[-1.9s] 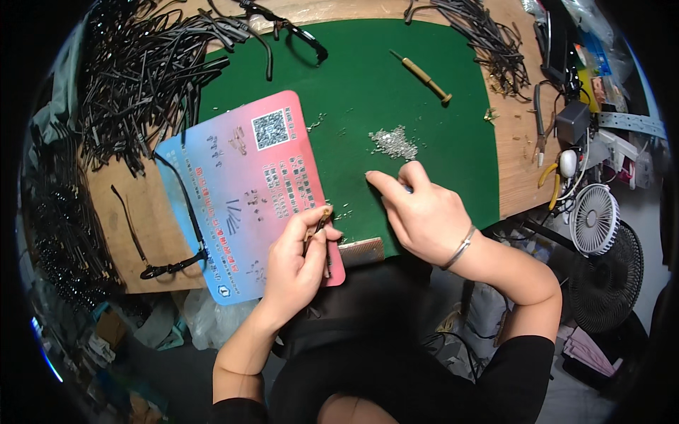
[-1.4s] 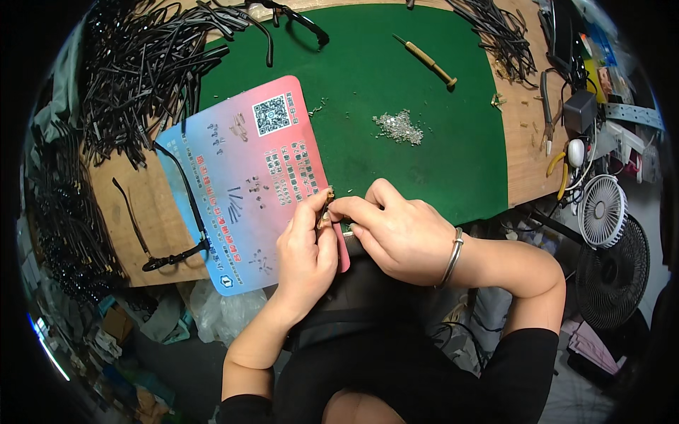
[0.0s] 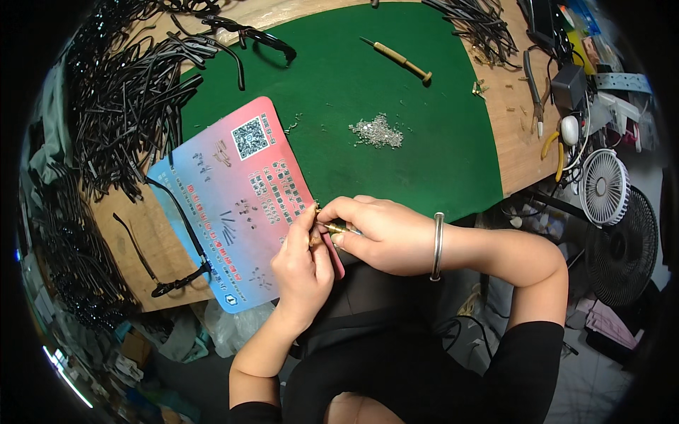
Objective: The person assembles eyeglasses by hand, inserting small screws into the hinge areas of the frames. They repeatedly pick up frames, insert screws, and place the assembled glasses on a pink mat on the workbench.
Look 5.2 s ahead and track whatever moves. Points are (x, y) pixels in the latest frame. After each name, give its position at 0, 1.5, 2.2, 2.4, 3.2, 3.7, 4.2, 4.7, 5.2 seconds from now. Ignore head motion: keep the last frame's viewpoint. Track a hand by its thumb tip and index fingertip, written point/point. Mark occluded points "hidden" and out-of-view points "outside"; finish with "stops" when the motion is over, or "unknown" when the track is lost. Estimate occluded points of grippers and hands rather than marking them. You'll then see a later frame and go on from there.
electric screwdriver with brass tip: (342, 227) (310, 91) hidden hidden (345, 226) (368, 212) (393, 197) (377, 206) (356, 213)
black eyeglass frame front: (250, 34) (278, 65) (318, 277) (321, 272) (319, 268) (318, 271) (323, 273) (321, 273) (315, 282)
black temple arm: hidden hidden (201, 245) (231, 234) (257, 261) (270, 273) (272, 263) (271, 263) (245, 202)
black temple arm: (313, 228) (293, 297) (278, 268) (312, 267) (328, 264) (330, 269) (334, 268) (335, 271) (324, 274)
left hand: (313, 238)/(312, 202) (306, 242)/(311, 241) (261, 221)/(257, 215) (286, 217)/(284, 213) (289, 218)/(289, 213) (292, 230)/(294, 214) (298, 232)/(307, 212) (301, 224)/(308, 213) (306, 218)/(308, 215)
right hand: (334, 232)/(322, 217) (307, 96)/(323, 87) (356, 271)/(349, 270) (352, 278)/(348, 275) (336, 250)/(330, 229) (359, 248)/(338, 213) (386, 216)/(362, 193) (384, 218)/(350, 199) (352, 241)/(325, 221)

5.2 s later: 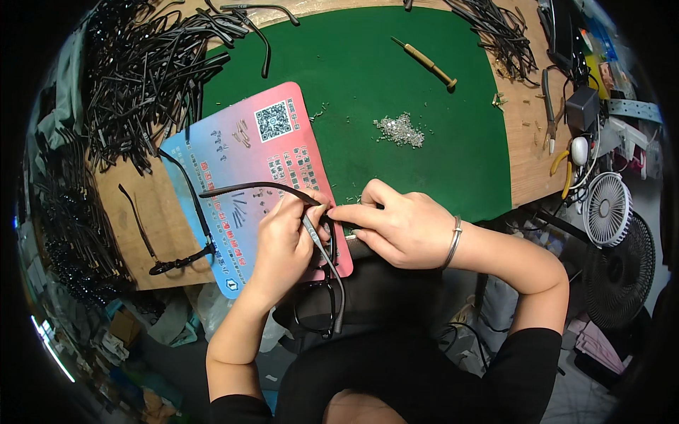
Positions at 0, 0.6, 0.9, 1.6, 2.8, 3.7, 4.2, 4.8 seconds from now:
electric screwdriver with brass tip: (371, 209) (368, 203) (367, 203) (408, 192) (392, 200) (390, 205) (367, 247) (350, 251)
black eyeglass frame front: (325, 273) (330, 272) (328, 273) (310, 210) (300, 197) (305, 197) stops
black temple arm: (260, 185) (271, 199) (269, 192) (256, 154) (225, 131) (238, 132) (226, 138) (230, 128)
black temple arm: (332, 267) (341, 265) (343, 262) (265, 254) (281, 305) (302, 316) (292, 318) (292, 318)
left hand: (320, 208)/(323, 206) (319, 211)/(322, 202) (320, 208)/(322, 199) (281, 214)/(277, 174) (326, 261)/(318, 257) (323, 256)/(319, 256) stops
right hand: (365, 236)/(340, 213) (363, 226)/(346, 205) (361, 224)/(347, 203) (398, 211)/(381, 187) (391, 213)/(362, 193) (387, 222)/(359, 203) (361, 266)/(339, 253) (360, 257)/(341, 239)

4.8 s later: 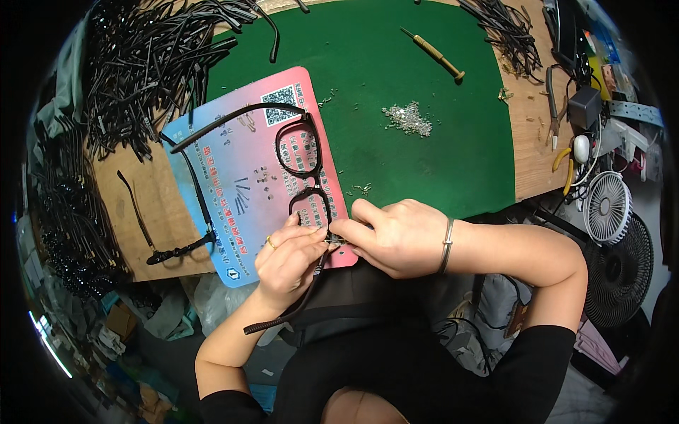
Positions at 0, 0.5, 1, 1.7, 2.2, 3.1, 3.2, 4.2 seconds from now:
electric screwdriver with brass tip: (355, 240) (384, 203) (390, 196) (396, 197) (401, 196) (519, 104) (520, 111) (429, 237)
black eyeglass frame front: (309, 182) (302, 193) (184, 236) stops
black temple arm: (233, 114) (245, 98) (197, 164) stops
black temple arm: (294, 310) (337, 232) (134, 196) stops
black temple arm: hidden hidden hidden hidden hidden (340, 230) (340, 236) (379, 272)
left hand: (328, 244)/(320, 246) (352, 247)/(333, 226) (272, 302)/(253, 297) (171, 128)/(164, 116) (137, 33)/(137, 24) (345, 208)/(347, 188) (343, 211)/(346, 189) (376, 276)/(388, 250)
right hand: (366, 246)/(347, 227) (386, 227)/(375, 193) (387, 211)/(375, 187) (388, 210)/(380, 190) (394, 207)/(387, 189) (494, 101)/(499, 107) (497, 106)/(501, 110) (400, 252)/(402, 245)

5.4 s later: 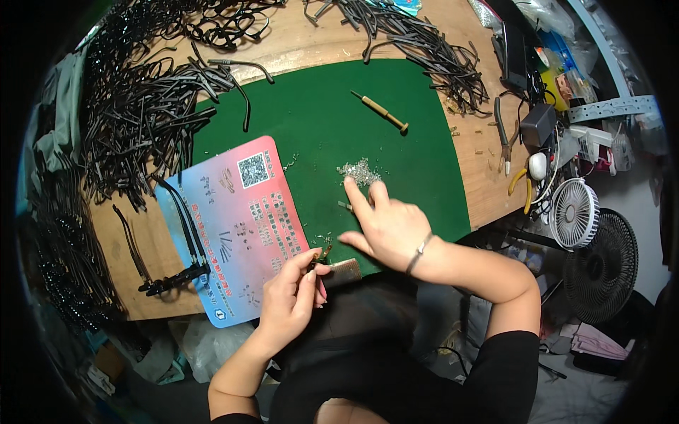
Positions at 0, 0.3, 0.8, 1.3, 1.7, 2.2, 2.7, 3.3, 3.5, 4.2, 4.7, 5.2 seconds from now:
electric screwdriver with brass tip: (359, 210) (384, 214) (385, 215) (381, 216) (345, 263) (336, 263) (331, 259) (342, 253) (323, 251) (369, 246) (371, 235) (375, 229)
black temple arm: (312, 270) (310, 264) (310, 263) (305, 262) (306, 261) (311, 258) (307, 257) (281, 253) (261, 270) hidden hidden hidden
black temple arm: hidden hidden hidden hidden hidden hidden hidden hidden hidden hidden (327, 76) (314, 107)
small bunch of black temple arms: hidden hidden hidden hidden hidden hidden hidden hidden hidden (354, 25) (347, 87) (340, 99)
left hand: (310, 273)/(316, 251) (308, 263)/(313, 244) (309, 266)/(314, 245) (304, 264)/(311, 245) (309, 264)/(311, 244) (310, 259)/(308, 241) (308, 257)/(307, 239) (284, 255)/(281, 233) (265, 265)/(265, 250) (365, 15)/(352, 3) (339, 82)/(335, 69) (307, 113)/(292, 98)
right hand: (349, 236)/(352, 184) (383, 228)/(376, 196) (377, 230)/(361, 203) (378, 227)/(356, 200) (353, 273)/(336, 253) (337, 272)/(321, 254) (326, 261)/(321, 253) (343, 265)/(343, 246) (325, 256)/(327, 246) (355, 254)/(356, 245) (356, 246)/(358, 236) (358, 238)/(354, 230)

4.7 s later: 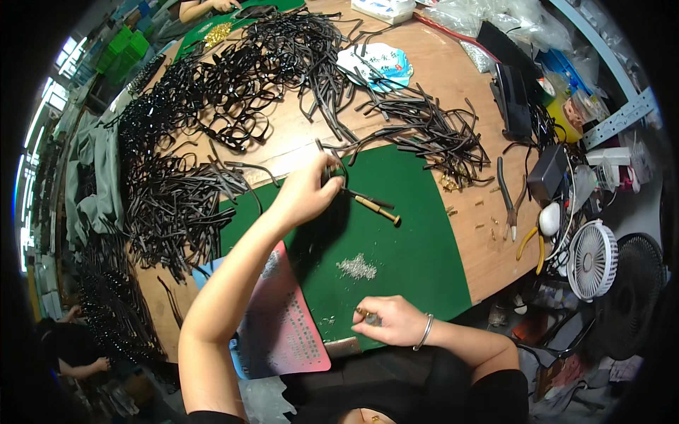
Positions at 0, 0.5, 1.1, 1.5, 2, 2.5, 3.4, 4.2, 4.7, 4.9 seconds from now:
electric screwdriver with brass tip: (371, 317) (376, 312) (382, 323) (360, 339) (357, 331) (354, 314) (384, 299) (329, 339) (326, 334) (326, 333)
black temple arm: (327, 175) (320, 204) (301, 386) (328, 360) (350, 348) (306, 345) (309, 341) (309, 333) stops
small bunch of black temple arms: (346, 182) (337, 199) stops
left hand: (337, 180)/(333, 165) (314, 210)/(300, 197) (317, 355)/(323, 352) (333, 358)/(349, 345) (336, 351)/(343, 337) (310, 343)/(314, 327) (309, 339)/(314, 323) (311, 334)/(311, 317) stops
right hand: (356, 327)/(360, 317) (360, 320)/(358, 312) (355, 334)/(359, 327) (334, 341)/(337, 335) (332, 342)/(344, 341) (354, 326)/(351, 292) (379, 310)/(361, 289) (332, 346)/(322, 330) (323, 337)/(318, 330) (320, 337)/(316, 328)

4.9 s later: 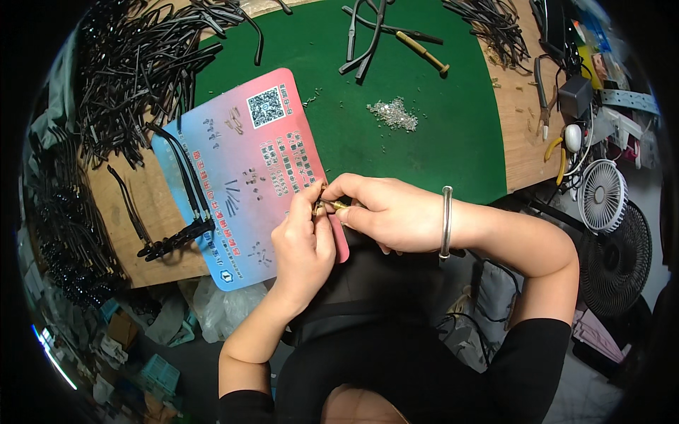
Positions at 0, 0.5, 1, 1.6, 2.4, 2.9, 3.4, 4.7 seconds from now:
electric screwdriver with brass tip: (344, 208) (355, 224) (384, 165) (386, 169) (390, 176) (378, 249) (379, 198) (358, 198)
black temple arm: hidden hidden (286, 280) (297, 261) (268, 255) (234, 222) (278, 257) (252, 169)
black temple arm: (317, 207) (311, 206) (314, 244) (340, 225) (288, 250) (305, 250) (304, 247) (282, 259)
bunch of black eyeglass frame fronts: outside outside outside outside (265, 13) stops
black eyeglass frame front: hidden hidden hidden hidden hidden (328, 238) (320, 250) (310, 265)
left hand: (317, 212)/(318, 182) (308, 203)/(306, 168) (285, 214)/(288, 183) (317, 209)/(319, 193) (284, 195)/(286, 185) (291, 191)/(291, 185) (296, 198)/(296, 190) (309, 192)/(312, 191)
right hand: (339, 212)/(327, 202) (365, 233)/(346, 200) (366, 176)/(373, 161) (298, 15)/(302, 6) (362, 203)/(359, 185) (362, 263)/(359, 242) (373, 218)/(368, 180) (354, 220)/(329, 201)

